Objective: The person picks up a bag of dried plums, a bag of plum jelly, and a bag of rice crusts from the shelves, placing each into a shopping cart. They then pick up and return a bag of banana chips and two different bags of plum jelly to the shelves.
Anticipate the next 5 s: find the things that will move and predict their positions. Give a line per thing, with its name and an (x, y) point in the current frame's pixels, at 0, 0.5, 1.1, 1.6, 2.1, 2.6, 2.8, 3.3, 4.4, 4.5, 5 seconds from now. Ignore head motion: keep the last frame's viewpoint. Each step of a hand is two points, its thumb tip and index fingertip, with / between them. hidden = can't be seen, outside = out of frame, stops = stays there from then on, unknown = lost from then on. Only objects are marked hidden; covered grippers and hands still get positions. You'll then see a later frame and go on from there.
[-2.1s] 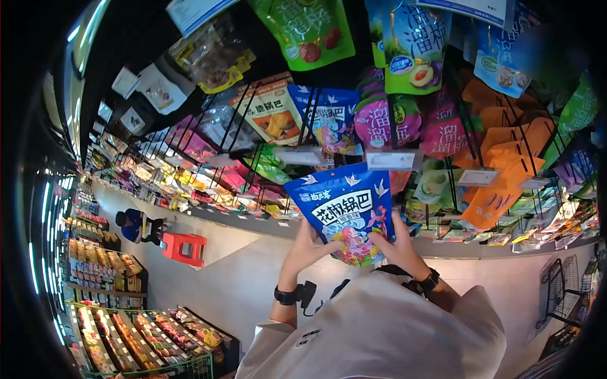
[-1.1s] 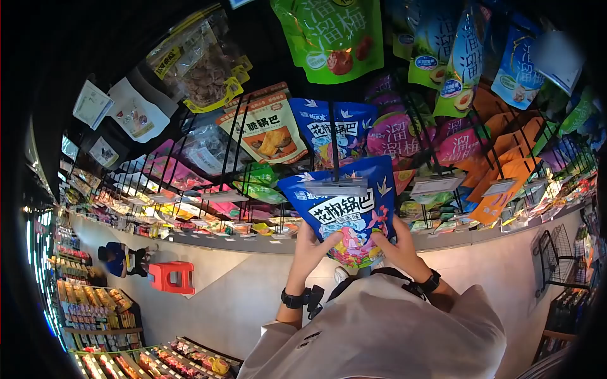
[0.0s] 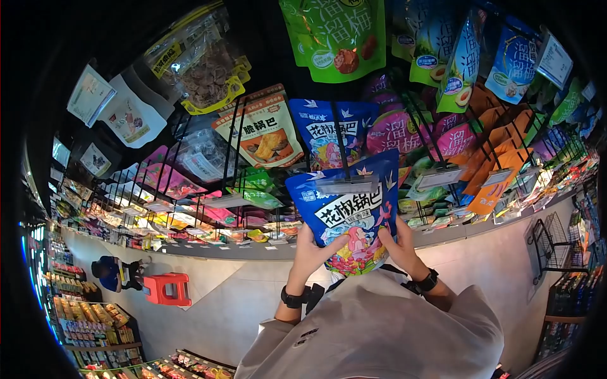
blue bag of pepper rice crusts: (349, 212) (348, 209) (333, 165) (332, 159) (342, 145) hidden hidden hidden hidden hidden hidden
left hand: (348, 238)/(331, 210) (345, 232)/(328, 209) (325, 186)/(312, 167) (324, 172)/(304, 156) (365, 216)/(359, 218) (527, 236)/(525, 238) (547, 233)/(545, 234) (576, 240)/(576, 235) (587, 207)/(584, 206) (586, 204)/(583, 206) (577, 214)/(575, 215)
right hand: (379, 230)/(377, 214) (377, 226)/(374, 212) (386, 209)/(385, 196) (428, 255)/(426, 246) (487, 280)/(485, 271) (530, 297)/(528, 293) (538, 296)/(536, 293) (563, 296)/(561, 296) (581, 258)/(580, 257) (583, 255)/(582, 254) (583, 258)/(583, 259)

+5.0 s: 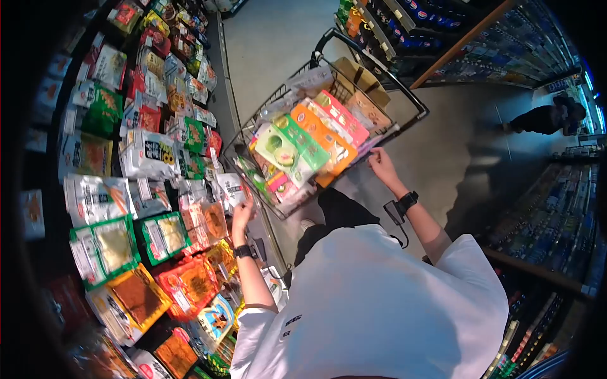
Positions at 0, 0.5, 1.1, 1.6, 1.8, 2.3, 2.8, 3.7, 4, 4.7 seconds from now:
cream and orange bag of rice crusts: hidden hidden (337, 122) (324, 152) (323, 157) hidden hidden (336, 182) (333, 206) (329, 204)
black wire shopping cart: (318, 137) (317, 151) (314, 161) (311, 172) (311, 176) (305, 180) (304, 182) (298, 186) (297, 181) (295, 215)
pink bag of plum jelly: (340, 117) (331, 108) (315, 133) (295, 161) (302, 169) (297, 183) stops
reddish-brown snack bag: (370, 112) (370, 112) (370, 112) (370, 112) (370, 112) (354, 147) (359, 168) (355, 171) (354, 172) (340, 179)
left hand: (251, 201)/(252, 202) (254, 194)/(249, 196) (259, 214)/(256, 213) (263, 237)/(261, 235) (266, 244)/(264, 243) (271, 256)/(267, 251) (277, 262)/(274, 258) (274, 263)/(278, 262) (274, 262)/(275, 262) (298, 278)/(299, 279)
right hand: (370, 155)/(370, 150) (347, 115)/(347, 103) (325, 144)/(318, 128) (312, 172)/(309, 162) (316, 164)/(318, 167) (317, 159)/(320, 152) (300, 171)/(299, 166) (379, 166)/(374, 164) (364, 183)/(365, 182) (350, 178)/(346, 170)

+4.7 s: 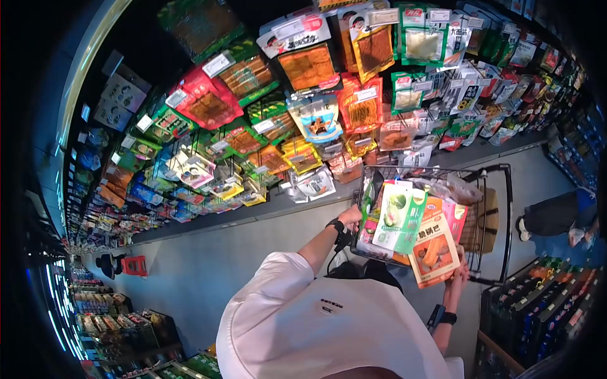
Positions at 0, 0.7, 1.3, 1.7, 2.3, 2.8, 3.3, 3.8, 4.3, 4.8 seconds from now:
cream and orange bag of rice crusts: (433, 249) (418, 242) (413, 234) (234, 256) (166, 308) (138, 278) (122, 269) (112, 253) (98, 225) (99, 214)
black wire shopping cart: (422, 218) (405, 208) (445, 207) stops
reddish-brown snack bag: (453, 259) (450, 246) stops
left hand: (366, 216)/(363, 217) (343, 217)/(342, 216) (319, 232)/(320, 225) (232, 276)/(236, 269) (174, 315)/(173, 311) (140, 285)/(141, 282) (123, 273)/(126, 272) (114, 259)/(114, 256) (99, 230)/(100, 228) (100, 220)/(100, 216)
right hand: (458, 267)/(461, 264) (442, 263)/(445, 264) (436, 257)/(441, 250) (258, 265)/(259, 260) (174, 309)/(173, 301) (144, 275)/(145, 272) (125, 269)/(127, 263) (114, 255)/(115, 249) (108, 224)/(109, 223) (107, 224)/(110, 223)

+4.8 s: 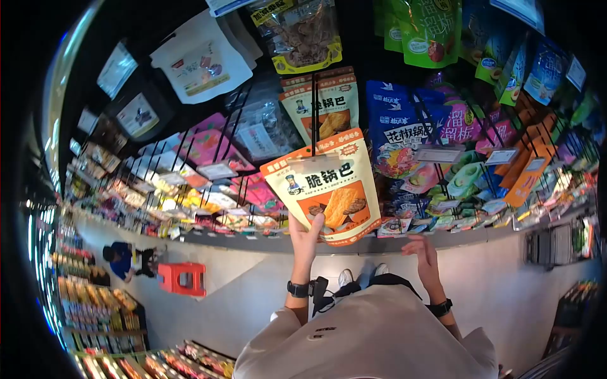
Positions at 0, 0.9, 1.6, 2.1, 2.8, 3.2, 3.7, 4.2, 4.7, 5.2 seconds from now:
cream and orange bag of rice crusts: (325, 189) (324, 191) (318, 138) (323, 129) hidden hidden hidden hidden hidden hidden
left hand: (320, 215)/(303, 200) (315, 208)/(305, 193) (310, 157)/(306, 150) (320, 157)/(297, 149) (530, 214)/(526, 208) (573, 219)/(566, 233) (583, 255)/(581, 256) (591, 237)/(590, 240) (596, 225)/(595, 226) (595, 225)/(594, 225)
right hand: (419, 242)/(410, 238) (399, 268)/(388, 265) (410, 280)/(398, 277) (467, 303)/(455, 297) (527, 329)/(522, 324) (549, 334)/(545, 329) (559, 327)/(557, 325) unknown

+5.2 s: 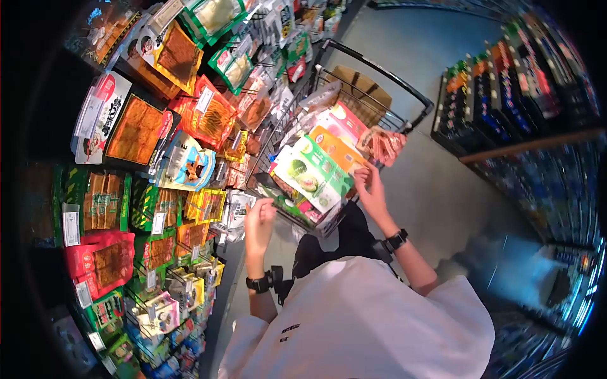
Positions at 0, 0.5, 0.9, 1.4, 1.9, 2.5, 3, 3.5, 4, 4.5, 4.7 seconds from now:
white bag of banana chips: hidden (336, 141) (322, 129) (333, 120) (344, 228) (340, 231) (346, 279) outside outside outside outside
orange snack bag: (340, 152) (318, 162) (336, 156) (336, 156) (336, 156) (336, 156) (336, 156) (336, 156) (336, 156) hidden hidden
left hand: (270, 206)/(271, 202) (278, 216)/(279, 215) (280, 241)/(279, 238) (275, 244)/(273, 240) (353, 257)/(307, 224) (361, 252)/(334, 232) (379, 309)/(354, 306) outside outside outside outside
right hand: (358, 178)/(363, 164) (325, 163)/(324, 158) (322, 142)/(323, 136) (348, 118)/(344, 112) (351, 223)/(347, 226) (358, 193)/(353, 182) (368, 277)/(352, 276) (349, 369)/(334, 367) outside outside outside

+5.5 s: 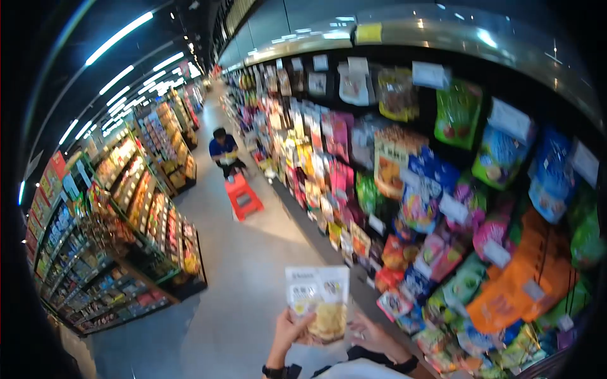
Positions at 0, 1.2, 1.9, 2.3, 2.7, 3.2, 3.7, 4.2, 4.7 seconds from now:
white bag of banana chips: (318, 303) (259, 167) (281, 125) (285, 125) (284, 123) (283, 122) (294, 125) (299, 126) hidden
left hand: (313, 315)/(307, 308) (261, 174)/(254, 170) (283, 133)/(273, 124) (284, 134)/(279, 123) (282, 133)/(279, 122) (281, 131)/(280, 120) (291, 133)/(291, 125) (300, 137)/(295, 132) (309, 177)/(310, 171)
right hand: (351, 338)/(353, 317) (270, 189)/(275, 178) (296, 162)/(300, 158) (286, 159)/(290, 155) (282, 162)/(286, 162) (277, 162)/(282, 161) (272, 165)/(276, 167) (265, 179)/(270, 183) (244, 251)/(253, 255)

